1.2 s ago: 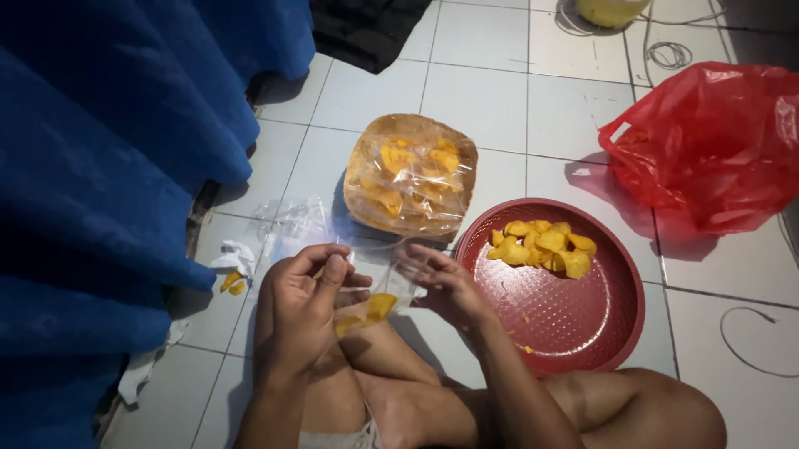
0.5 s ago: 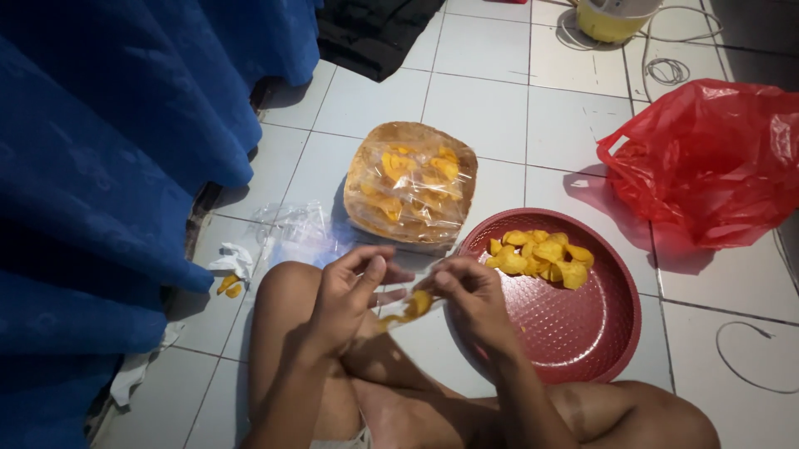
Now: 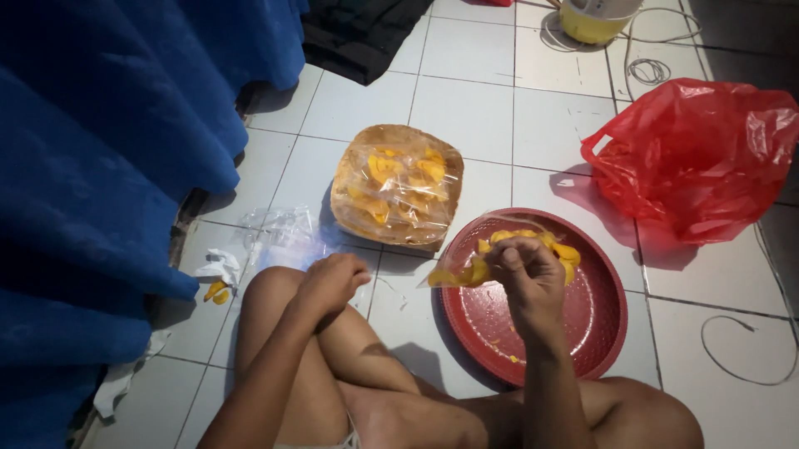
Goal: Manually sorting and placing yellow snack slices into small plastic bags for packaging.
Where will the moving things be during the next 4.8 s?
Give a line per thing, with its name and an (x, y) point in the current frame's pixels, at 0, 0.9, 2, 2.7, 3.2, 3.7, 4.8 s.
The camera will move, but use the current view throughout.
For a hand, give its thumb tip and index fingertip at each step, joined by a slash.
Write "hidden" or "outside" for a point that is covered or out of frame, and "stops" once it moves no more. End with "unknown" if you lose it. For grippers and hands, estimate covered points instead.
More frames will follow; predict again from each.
clear plastic bag with yellow chips: (478, 262) (482, 290) (509, 310) (512, 331) (524, 316) (513, 315) (530, 339)
left hand: (369, 275)/(363, 284) (468, 251)/(474, 240) (468, 251)/(474, 245) (459, 261)/(458, 255) (492, 263)/(476, 239) (478, 248)/(482, 261) (529, 323)/(539, 316)
right hand: (510, 248)/(504, 247) (520, 269)/(516, 261) (586, 293)/(591, 277) (605, 332)/(606, 331) (610, 358)/(601, 341) (564, 320)/(594, 331) (563, 337)/(579, 322)

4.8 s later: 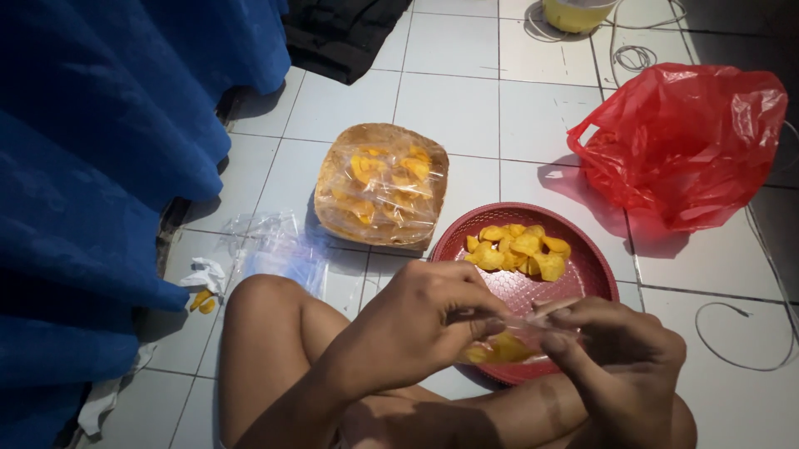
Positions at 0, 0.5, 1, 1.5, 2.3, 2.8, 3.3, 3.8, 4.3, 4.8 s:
clear plastic bag with yellow chips: (509, 339) (519, 332) (473, 295) (371, 170) (363, 164) stops
empty clear plastic bag: hidden hidden hidden hidden hidden (296, 247) (299, 263) (369, 294) (426, 316) (434, 306)
left hand: (502, 324)/(512, 317) (511, 321)/(512, 313) (455, 260)/(460, 236) (392, 205)/(385, 212) (298, 237)/(288, 232) (305, 264)/(299, 260) (285, 245)/(289, 237) (346, 259)/(355, 269) (415, 313)/(414, 295) (415, 303)/(409, 301)
right hand: (541, 336)/(557, 320) (598, 308)/(583, 307) (489, 314)/(484, 297) (495, 293)/(505, 272) (505, 289)/(516, 270) (506, 292)/(516, 274) (509, 292)/(518, 275) (444, 297)/(448, 247) (458, 294)/(451, 277) (486, 289)/(480, 276)

